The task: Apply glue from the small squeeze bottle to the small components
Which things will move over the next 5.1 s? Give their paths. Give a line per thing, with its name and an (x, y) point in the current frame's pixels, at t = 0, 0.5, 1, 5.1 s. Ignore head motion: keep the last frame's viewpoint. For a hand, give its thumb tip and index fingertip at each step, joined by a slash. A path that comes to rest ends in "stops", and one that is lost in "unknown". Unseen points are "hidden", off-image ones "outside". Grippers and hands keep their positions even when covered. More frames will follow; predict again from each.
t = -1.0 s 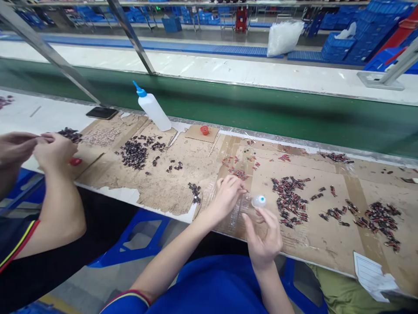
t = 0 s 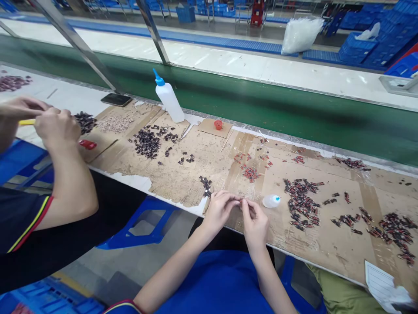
right hand: (244, 202)/(240, 202) (242, 203)/(240, 204) (244, 205)/(242, 204) (269, 212)/(265, 203)

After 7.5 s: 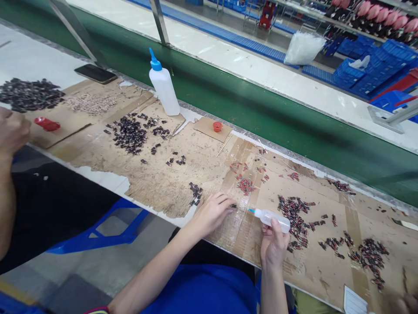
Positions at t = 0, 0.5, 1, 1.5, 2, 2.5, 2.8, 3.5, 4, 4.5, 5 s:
small squeeze glue bottle with blue tip: (272, 219) (259, 211) (260, 212) (259, 211) (275, 212) (266, 211) stops
small black component: (234, 206) (234, 207) (234, 207) (234, 207) (236, 204) (236, 205) (235, 205) (235, 207) (239, 213) (239, 220) (241, 220)
left hand: (232, 208)/(237, 206) (232, 206)/(235, 207) (232, 206)/(236, 208) (233, 206)/(236, 207) (235, 205)/(238, 205) (239, 193)/(243, 194) (240, 206)/(244, 211) (228, 211)/(233, 208) (234, 209)/(238, 213) (237, 217)/(241, 222) (237, 221)/(241, 221)
right hand: (272, 217)/(271, 219) (259, 206)/(255, 216) (261, 207)/(256, 214) (258, 207)/(255, 214) (267, 213)/(282, 218) (257, 226)/(276, 228) (252, 223)/(251, 215) (255, 226)/(252, 227) (248, 221)/(244, 218) (242, 222)/(240, 220) (245, 224)/(242, 221)

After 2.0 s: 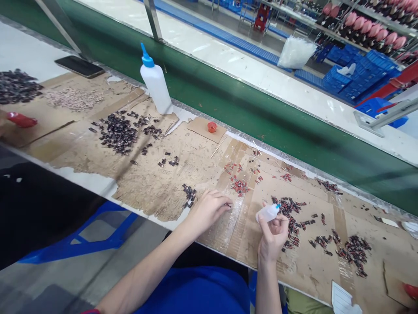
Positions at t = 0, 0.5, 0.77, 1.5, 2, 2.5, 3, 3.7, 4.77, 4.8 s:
small squeeze glue bottle with blue tip: (268, 213) (259, 211) (259, 211) (259, 211) (259, 211) (259, 211) (259, 211) (259, 211) (276, 222) (276, 222)
small black component: (230, 205) (229, 206) (229, 206) (229, 208) (233, 214) (233, 221) (235, 221) hidden hidden hidden
left hand: (229, 206)/(231, 206) (233, 193)/(237, 195) (234, 207)/(237, 212) (222, 213)/(227, 209) (228, 211)/(232, 214) (231, 218)/(235, 223) (231, 223)/(235, 222) (183, 185)/(196, 186) (195, 191)/(197, 193) (194, 191)/(196, 194)
right hand: (260, 214)/(274, 218) (250, 227)/(269, 228) (246, 224)/(245, 216) (249, 227)/(245, 228) (242, 222)/(238, 219) (236, 223)/(233, 221) (238, 225)/(236, 222) (275, 225)/(282, 218) (284, 222)/(276, 216) (284, 222)/(275, 215)

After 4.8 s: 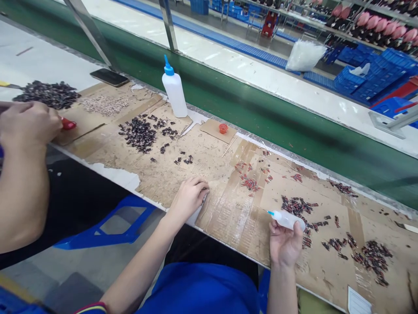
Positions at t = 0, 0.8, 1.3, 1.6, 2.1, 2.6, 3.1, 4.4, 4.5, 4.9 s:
small squeeze glue bottle with blue tip: (287, 220) (261, 213) (250, 211) (251, 210) (250, 211) (275, 216) (271, 214) stops
small black component: hidden (227, 207) (228, 207) (227, 207) (227, 207) hidden hidden (234, 211) stops
left hand: (206, 189)/(209, 191) (225, 207)/(230, 203) (225, 205)/(228, 202) (225, 204)/(227, 205) (225, 204)/(227, 205) (231, 207)/(234, 208) (249, 198)/(251, 203) (229, 209)/(233, 211) (229, 210)/(233, 211) (232, 214)/(233, 211)
right hand: (295, 220)/(286, 214) (258, 209)/(255, 213) (247, 207)/(245, 210) (249, 206)/(246, 209) (247, 206)/(244, 210) (265, 218)/(282, 221) (260, 225)/(279, 227) (238, 210)/(237, 215) (238, 211)/(237, 216) (239, 217)/(236, 217)

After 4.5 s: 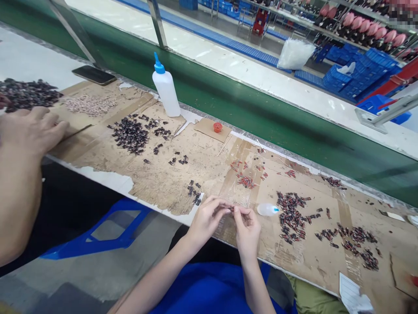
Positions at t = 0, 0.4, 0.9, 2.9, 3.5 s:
black smartphone: hidden hidden hidden (126, 269) (166, 230)
left hand: (227, 208)/(231, 208) (230, 212)/(230, 208) (233, 216)/(224, 211) (123, 282)/(131, 271) (159, 256)/(167, 237)
right hand: (235, 209)/(235, 213) (237, 214)/(234, 214) (239, 217)/(238, 212) (129, 261)/(141, 255) (174, 218)/(165, 226)

